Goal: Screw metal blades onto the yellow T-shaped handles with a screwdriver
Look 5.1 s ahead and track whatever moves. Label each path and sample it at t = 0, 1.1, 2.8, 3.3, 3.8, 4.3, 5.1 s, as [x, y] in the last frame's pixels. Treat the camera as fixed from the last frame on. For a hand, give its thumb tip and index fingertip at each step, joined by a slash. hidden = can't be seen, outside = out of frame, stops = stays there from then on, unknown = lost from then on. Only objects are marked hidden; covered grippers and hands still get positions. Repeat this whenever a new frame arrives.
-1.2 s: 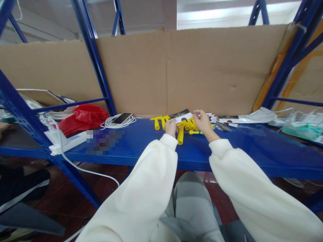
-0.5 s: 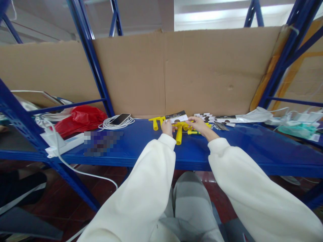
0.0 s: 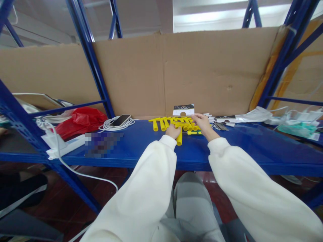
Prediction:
black and white cardboard sleeve: [184, 110] [184, 118] [177, 119] [176, 122] [177, 119] [178, 120] [179, 125]
yellow T-shaped handle: [179, 134] hidden hidden [179, 128] [184, 135] [190, 136] [192, 134]
right hand: [189, 114]/[190, 116] [193, 115]/[196, 116] [185, 118]/[189, 121] [183, 122]/[185, 124] [185, 120]/[184, 121] [187, 119]/[187, 120] [183, 124]/[184, 121]

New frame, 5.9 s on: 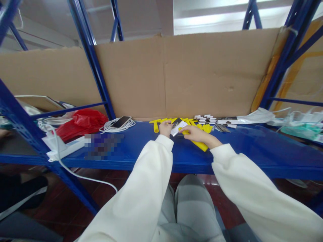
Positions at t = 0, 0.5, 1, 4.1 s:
black and white cardboard sleeve: [178, 126] [230, 113] [253, 126] [264, 126]
yellow T-shaped handle: [195, 141] [246, 133] hidden [286, 137]
yellow T-shaped handle: [155, 126] [155, 126] [155, 126] [150, 106]
left hand: [173, 124]/[171, 121] [174, 124]/[171, 122] [174, 125]/[172, 122] [153, 107]/[154, 106]
right hand: [184, 136]/[177, 133] [231, 125]/[227, 119] [257, 134]/[253, 133] [226, 126]/[224, 123]

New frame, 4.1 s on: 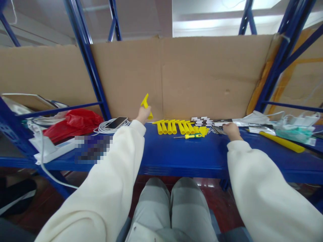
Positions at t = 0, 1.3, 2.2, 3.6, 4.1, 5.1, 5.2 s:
yellow T-shaped handle: [147, 107] [171, 129] [172, 130] [173, 130] [174, 129] [175, 134] [175, 134]
metal blade: hidden [218, 129] [188, 115] [183, 124] [184, 123] [190, 133] [191, 133]
left hand: [150, 108]/[151, 107] [172, 132]/[174, 125] [172, 133]/[174, 126] [175, 132]/[176, 126] [175, 132]/[177, 126] [179, 135]/[188, 131] [179, 135]/[189, 131]
right hand: [223, 128]/[221, 126] [217, 132]/[223, 130] [191, 115]/[196, 117] [182, 129]/[186, 131] [184, 129]/[187, 131] [186, 126]/[187, 127] [187, 126]/[188, 127]

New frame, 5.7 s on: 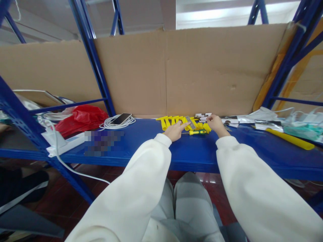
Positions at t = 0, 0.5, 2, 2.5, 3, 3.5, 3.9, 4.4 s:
small yellow clamp plate: hidden [207, 126] [198, 118] [191, 128] stops
right hand: [206, 120]/[203, 120] [206, 130]/[208, 126] [194, 117]/[197, 118] [189, 125]/[192, 126] [189, 126]/[193, 127] [191, 123]/[195, 122] [214, 125]/[216, 122] [215, 127]/[216, 125]

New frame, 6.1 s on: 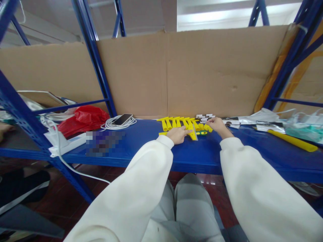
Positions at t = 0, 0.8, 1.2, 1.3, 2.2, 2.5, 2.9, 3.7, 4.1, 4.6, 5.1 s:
yellow T-shaped handle: [182, 133] [182, 133] [182, 133] [182, 133] [182, 131] [180, 129] [180, 128] [177, 126] [175, 127] [176, 136] [177, 137]
small yellow clamp plate: [192, 133] [195, 134] [195, 134] [195, 134] [193, 129] [191, 126] [190, 126] [190, 123] [176, 112] [179, 124] [180, 123]
left hand: [185, 134]/[192, 131] [187, 134]/[193, 132] [187, 134]/[193, 131] [187, 134]/[193, 131] [185, 131]/[191, 127] [183, 129]/[189, 124] [183, 129]/[187, 121] [182, 125]/[185, 119] [181, 118]/[179, 117] [182, 128]/[182, 126] [186, 129]/[185, 127]
right hand: [205, 123]/[205, 124] [193, 126]/[194, 128] [194, 126]/[193, 127] [193, 126]/[192, 127] [193, 122]/[195, 120] [187, 128]/[188, 127] [185, 128]/[187, 127] [189, 120]/[190, 122] [223, 119]/[221, 120] [223, 131]/[223, 131] [218, 130]/[216, 130]

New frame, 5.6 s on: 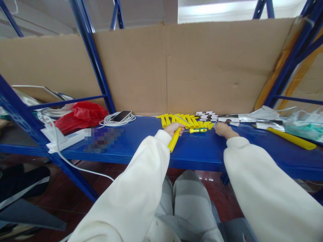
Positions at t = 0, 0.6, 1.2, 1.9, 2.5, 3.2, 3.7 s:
right hand: [217, 130]/[215, 128] [193, 123]/[191, 125] [189, 123]/[190, 127] [188, 123]/[189, 125] [184, 120]/[188, 117] [186, 122]/[188, 118] [186, 122]/[189, 117]

